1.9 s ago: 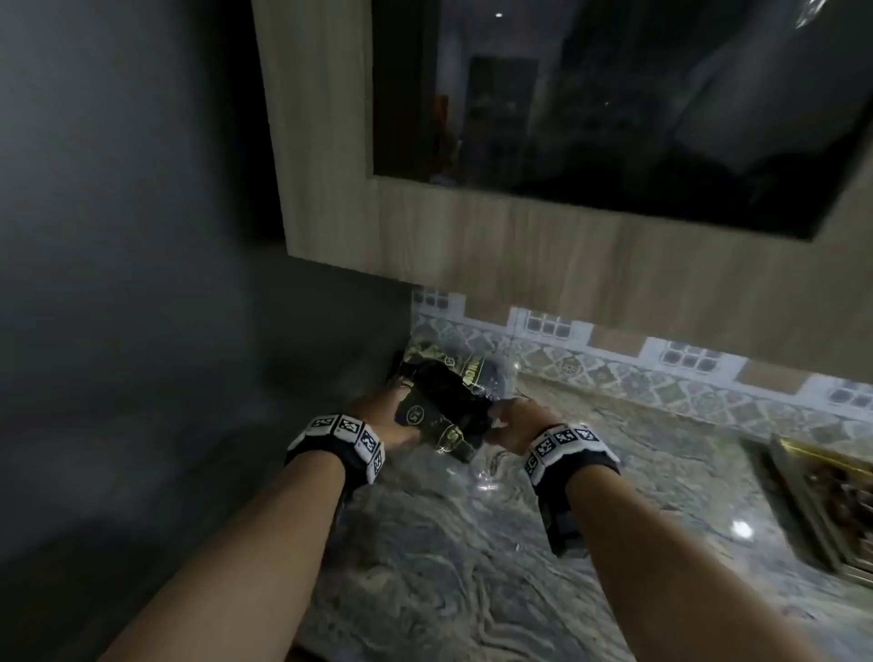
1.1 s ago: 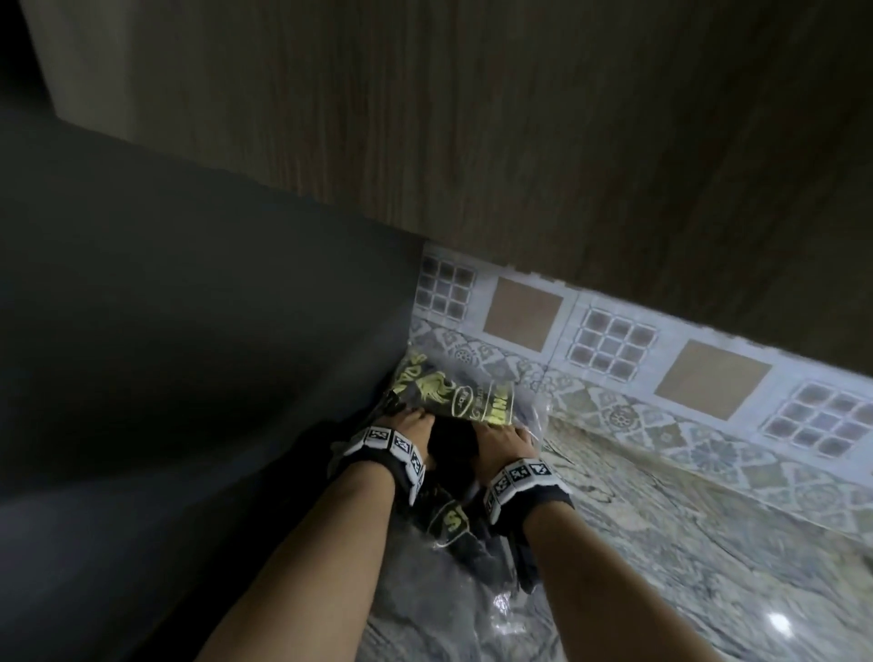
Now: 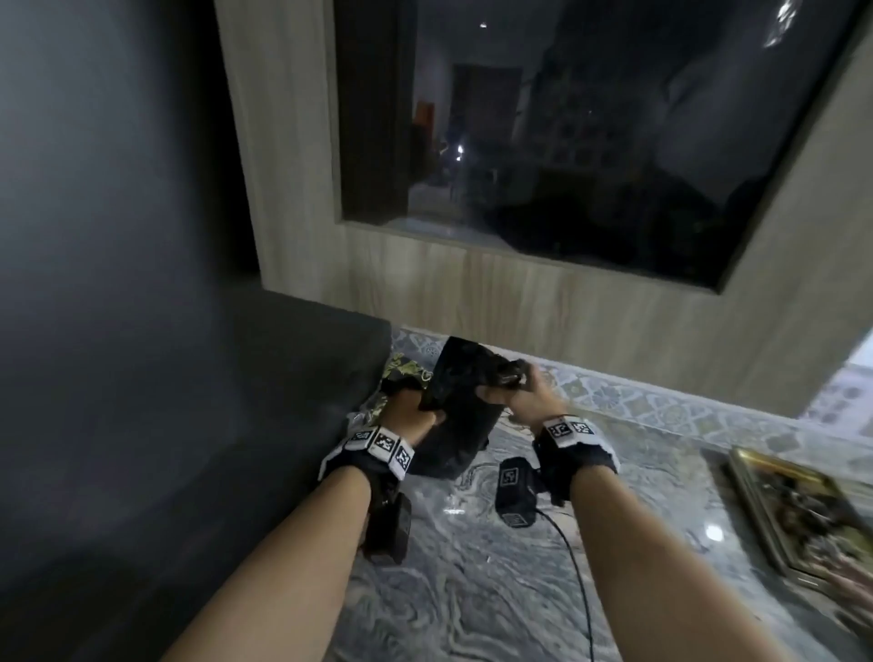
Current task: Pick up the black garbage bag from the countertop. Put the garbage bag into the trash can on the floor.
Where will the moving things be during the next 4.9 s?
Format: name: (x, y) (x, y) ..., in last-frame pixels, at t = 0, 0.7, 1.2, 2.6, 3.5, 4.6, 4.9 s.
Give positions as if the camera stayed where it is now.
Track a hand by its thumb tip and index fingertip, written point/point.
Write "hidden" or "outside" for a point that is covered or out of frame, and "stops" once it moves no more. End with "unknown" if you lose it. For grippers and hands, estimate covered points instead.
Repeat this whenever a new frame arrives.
black garbage bag: (457, 407) (462, 507) (317, 522) outside outside outside outside
left hand: (448, 415)/(438, 416) (467, 467)/(433, 482) (262, 551)/(277, 528) outside outside outside outside
right hand: (483, 393)/(497, 373) (471, 504)/(461, 481) (387, 523)/(338, 457) (423, 573)/(444, 567) outside outside outside

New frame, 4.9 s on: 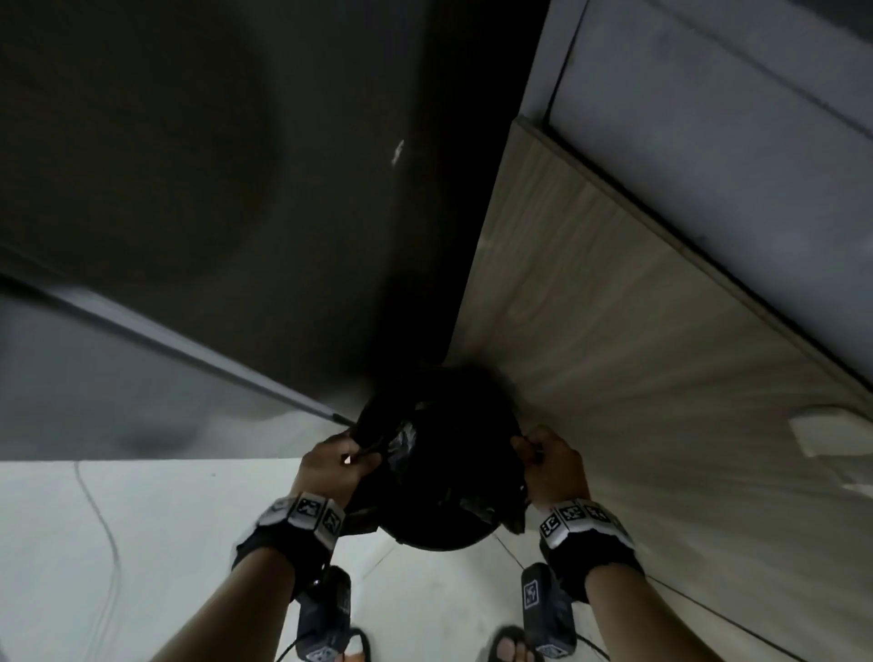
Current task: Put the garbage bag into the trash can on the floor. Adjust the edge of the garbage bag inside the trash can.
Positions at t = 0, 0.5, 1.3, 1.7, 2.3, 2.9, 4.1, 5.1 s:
black garbage bag: (436, 461) (422, 509) (415, 491) (420, 481) (417, 466) (417, 505) (417, 496) (415, 511)
round black trash can: (436, 478) (405, 526) (403, 534) stops
left hand: (378, 459)/(367, 466) (360, 499)/(356, 499) (333, 485)/(336, 476) (329, 495)/(336, 514) (327, 531)/(323, 493) (354, 650)/(364, 646) (403, 560)/(401, 491) (378, 535)/(370, 448)
right hand: (515, 441)/(522, 457) (509, 480)/(502, 487) (514, 469)/(508, 463) (501, 487)/(496, 495) (532, 502)/(528, 470) (499, 601)/(494, 592) (459, 562)/(467, 546) (465, 470)/(458, 431)

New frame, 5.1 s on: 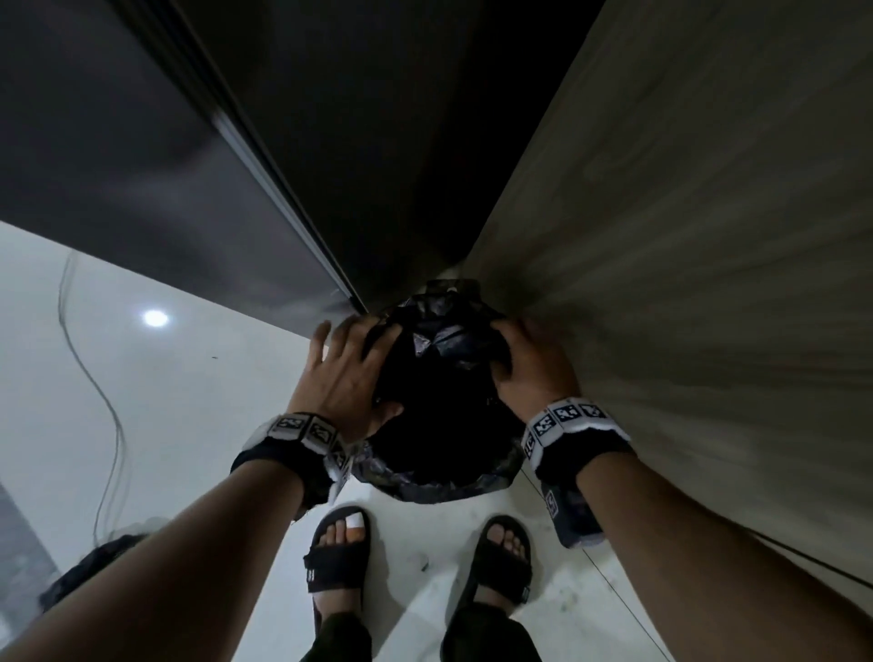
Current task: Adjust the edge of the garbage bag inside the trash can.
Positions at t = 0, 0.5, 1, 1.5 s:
black garbage bag: (439, 396) (443, 398) (456, 349) (461, 345)
round black trash can: (439, 401) (445, 405) (460, 352) (468, 349)
left hand: (399, 416)/(394, 330) (362, 418)/(373, 340) (393, 333)/(389, 301) (392, 345)/(388, 284)
right hand: (495, 361)/(489, 321) (530, 414)/(528, 340) (528, 343)/(545, 298) (533, 352)/(550, 296)

